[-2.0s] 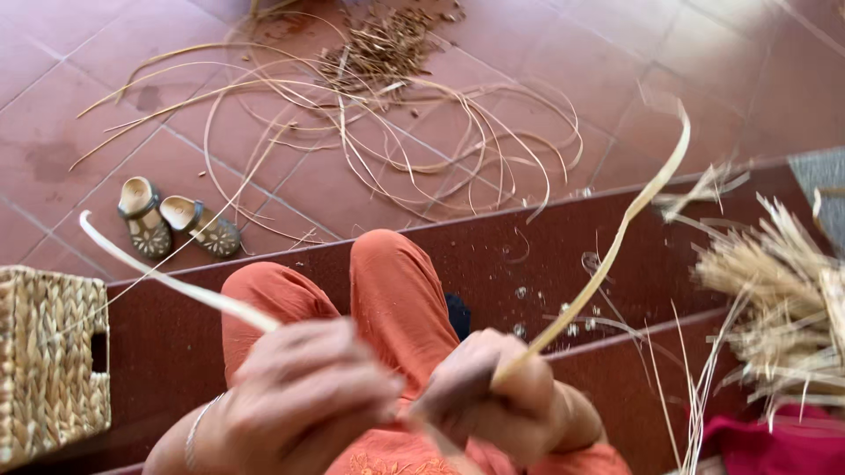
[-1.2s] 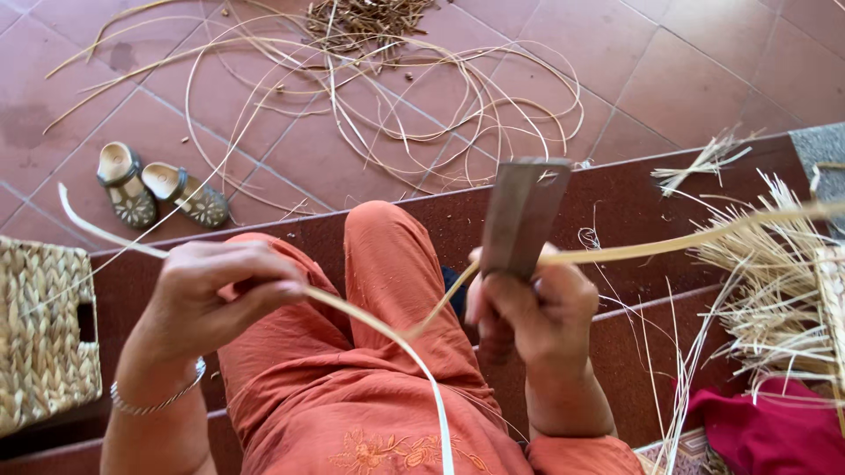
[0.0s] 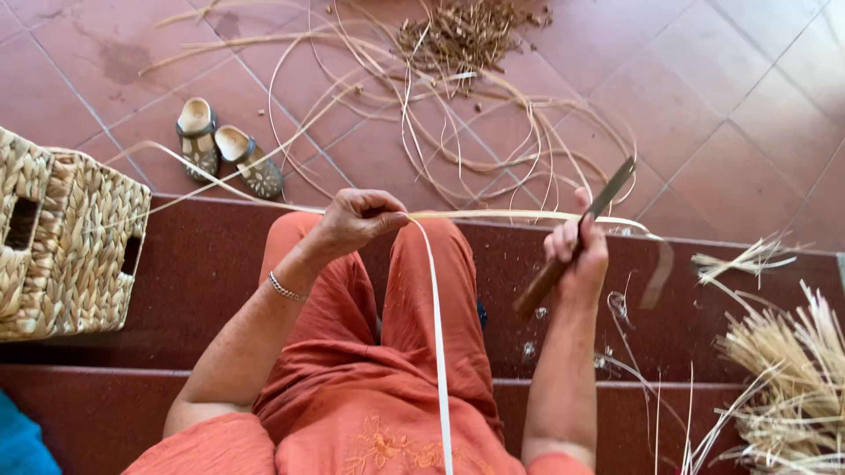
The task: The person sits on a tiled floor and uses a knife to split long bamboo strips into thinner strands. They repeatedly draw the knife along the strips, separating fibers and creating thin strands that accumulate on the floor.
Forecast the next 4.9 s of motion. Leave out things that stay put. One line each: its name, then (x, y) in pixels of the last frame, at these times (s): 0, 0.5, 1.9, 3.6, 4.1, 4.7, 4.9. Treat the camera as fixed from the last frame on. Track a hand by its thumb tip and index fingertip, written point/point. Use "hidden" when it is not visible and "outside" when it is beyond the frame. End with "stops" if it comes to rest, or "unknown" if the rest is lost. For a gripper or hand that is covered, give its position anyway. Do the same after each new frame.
wooden-handled knife: (577, 237) (465, 235) (486, 197) (436, 390) (556, 220) (564, 200) (558, 209)
long bamboo strip: (416, 216) (450, 222) (428, 200) (484, 366) (419, 272) (404, 229) (405, 227)
left hand: (407, 220)/(408, 217) (435, 219)/(428, 219) (425, 196)/(427, 192) (336, 377)/(334, 340) (380, 259)/(375, 249) (377, 229)/(377, 226) (388, 227)/(389, 223)
right hand: (588, 212)/(574, 194) (460, 220)/(451, 218) (474, 177)/(471, 183) (448, 409)/(430, 406) (542, 224)/(533, 219) (556, 190)/(550, 193) (562, 193)/(553, 185)

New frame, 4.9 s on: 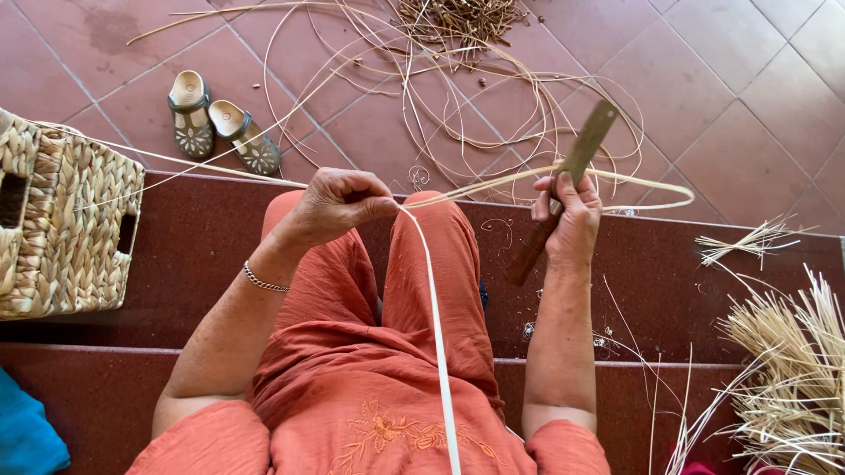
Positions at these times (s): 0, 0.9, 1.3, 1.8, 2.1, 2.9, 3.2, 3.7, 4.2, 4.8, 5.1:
wooden-handled knife: (564, 189) (473, 204) (496, 187) (503, 184) (516, 181) (485, 195) (456, 204) (429, 376) (376, 461) (514, 222) (524, 196)
long bamboo strip: (407, 206) (450, 199) (433, 188) (422, 182) (414, 176) (440, 164) (445, 184) (452, 362) (394, 457) (420, 246) (413, 222)
left hand: (390, 206)/(391, 202) (406, 188)/(399, 188) (417, 184)/(401, 184) (407, 180)/(386, 179) (406, 171)/(381, 169) (419, 163)/(413, 172) (432, 184)/(423, 189) (376, 361)/(357, 340) (318, 417)/(305, 369) (363, 280)/(341, 272) (342, 246)/(306, 245)
right hand: (569, 172)/(560, 164) (465, 209)/(460, 211) (489, 179)/(484, 186) (496, 160)/(489, 169) (510, 150)/(503, 159) (481, 175)/(469, 169) (453, 199)/(439, 188) (421, 379)/(404, 355) (392, 455)/(360, 424) (499, 232)/(493, 220) (512, 195)/(504, 189)

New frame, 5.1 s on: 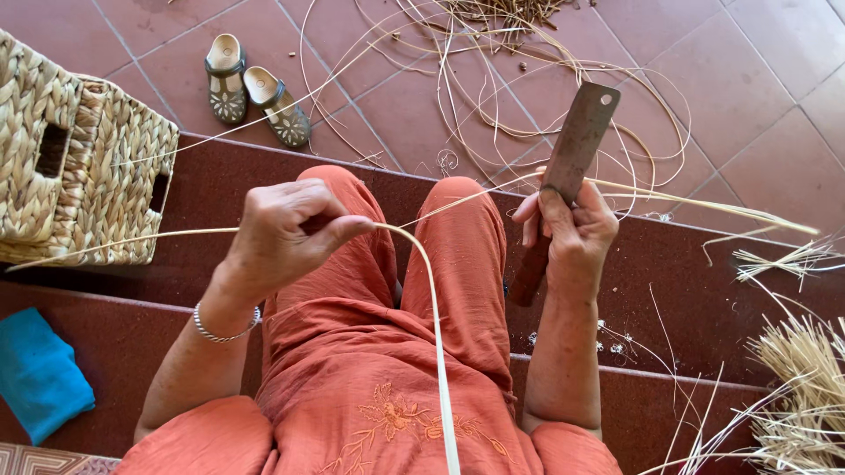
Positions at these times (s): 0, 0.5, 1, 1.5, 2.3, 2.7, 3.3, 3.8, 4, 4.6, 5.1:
wooden-handled knife: (561, 191) (551, 174) (542, 190) (442, 245) (429, 226) (380, 258) (622, 361) (612, 330) (634, 288) (562, 206) (591, 203)
long bamboo strip: (442, 208) (451, 180) (459, 170) (645, 335) (646, 331) (662, 345) (624, 340) (623, 313) (639, 269) (557, 188) (518, 182)
thin bamboo strand: (441, 369) (433, 360) (463, 335) (637, 100) (732, 114) (607, 112) (424, 66) (454, 56) (355, 81) stops
left hand: (369, 226)/(333, 222) (377, 210)/(366, 202) (358, 202)/(359, 200) (377, 196)/(385, 204) (395, 214)/(402, 218) (279, 147)/(281, 152) (206, 172)/(210, 182) (220, 170)/(194, 151) (341, 201)/(333, 174) (477, 246)/(481, 237) (427, 222)/(437, 213)
right hand: (548, 189)/(540, 182) (543, 164)/(539, 160) (540, 176)/(529, 156) (458, 210)/(418, 209) (445, 197)/(423, 205) (387, 244)/(355, 228) (627, 326)/(620, 334) (603, 298)/(604, 298) (618, 261)/(611, 261) (508, 211)/(513, 189) (552, 190)/(549, 192)

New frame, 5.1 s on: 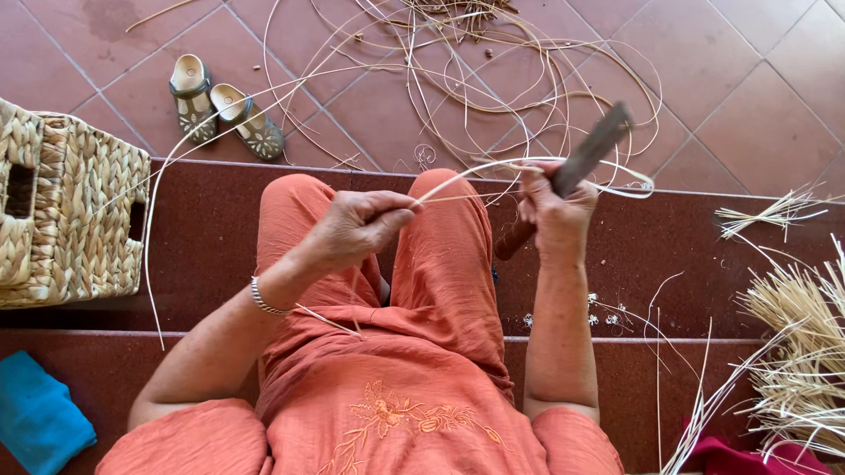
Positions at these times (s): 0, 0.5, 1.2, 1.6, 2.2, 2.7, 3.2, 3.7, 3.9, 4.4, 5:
wooden-handled knife: (565, 178) (631, 214) (595, 268) (549, 240) (572, 230) (574, 232) (604, 269) (472, 267) (468, 269) (458, 264) (574, 228)
long bamboo strip: (488, 166) (490, 195) (445, 217) (477, 209) (498, 219) (499, 233) (490, 197) (501, 224) (501, 231) (498, 272) (562, 175)
left hand: (406, 217)/(416, 207) (275, 207)/(272, 201) (224, 286)/(231, 281) (315, 228)/(312, 215) (333, 252)/(342, 197) (470, 237)/(477, 236) (447, 206)/(448, 206) (445, 225)/(441, 222) (443, 226)/(439, 220) (438, 235)/(435, 231) (221, 153)/(226, 154)
right hand: (526, 170)/(524, 173) (592, 201)/(601, 205) (576, 258)/(560, 244) (547, 224)/(534, 207) (554, 219)/(533, 214) (551, 224)/(528, 217) (583, 252)/(574, 222) (484, 247)/(459, 210) (478, 250)/(459, 215) (462, 246)/(450, 218) (612, 207)/(568, 175)

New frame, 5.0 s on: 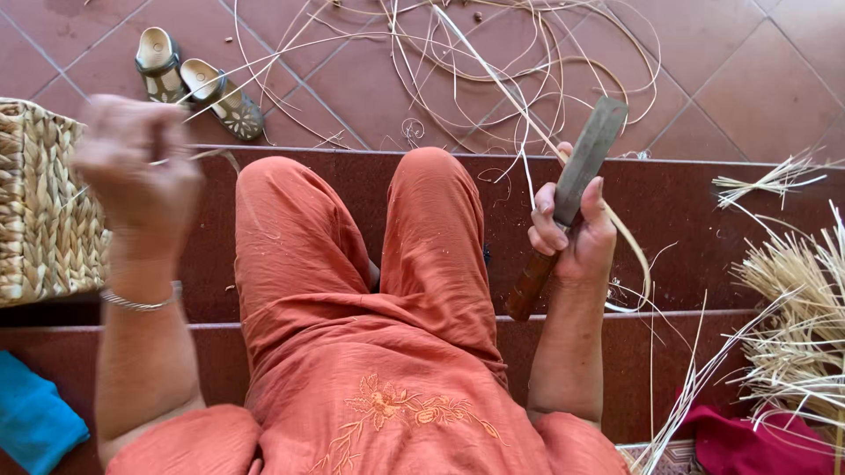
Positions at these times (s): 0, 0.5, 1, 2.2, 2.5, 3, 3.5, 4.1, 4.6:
wooden-handled knife: (568, 205) (465, 213) (407, 231) (424, 192) (440, 175) (457, 163) (415, 189) (434, 189) (471, 170)
long bamboo strip: (554, 149) (496, 182) (412, 173) (387, 174) (384, 170) (357, 176) (365, 182) (371, 184) (353, 187)
left hand: (189, 137)/(193, 138) (382, 195)/(382, 157) (349, 203)/(351, 196) (251, 277)/(253, 274) (230, 283)/(234, 281) (147, 293)/(152, 292) (265, 227)/(252, 183) (330, 205)/(332, 203) (281, 225)/(284, 221)
right hand: (607, 181)/(561, 148) (490, 182)/(431, 171) (401, 214)/(389, 189) (419, 170)/(414, 156) (432, 149)/(430, 142) (452, 137)/(455, 126) (410, 168)/(413, 159) (432, 168)/(432, 152) (466, 145)/(465, 137)

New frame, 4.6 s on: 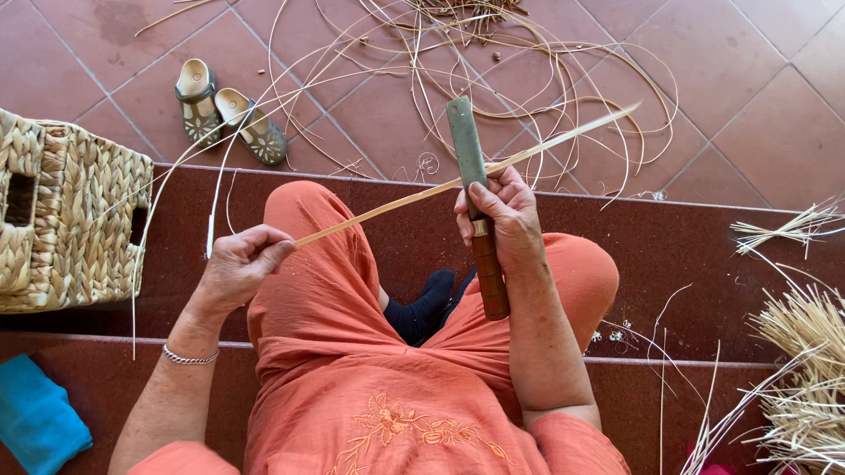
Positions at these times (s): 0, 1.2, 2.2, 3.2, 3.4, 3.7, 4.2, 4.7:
wooden-handled knife: (478, 207) (473, 214) (448, 233) (437, 236) (445, 231) (477, 217) (520, 196) (445, 234)
long bamboo strip: (363, 218) (365, 226) (352, 188) (393, 236) (386, 242) (362, 253) (345, 257) (407, 213)
left hand: (292, 249)/(296, 246) (334, 244)/(335, 242) (347, 201)/(341, 198) (377, 252)/(380, 252) (363, 261)/(368, 261) (329, 275)/(335, 276) (296, 283)/(302, 280) (394, 226)/(400, 221)
right hand: (474, 184)/(474, 175) (472, 192)/(469, 188) (442, 217)/(426, 185) (436, 217)/(434, 206) (446, 211)/(445, 203) (473, 195)/(476, 190) (535, 168)/(532, 169) (445, 211)/(436, 193)

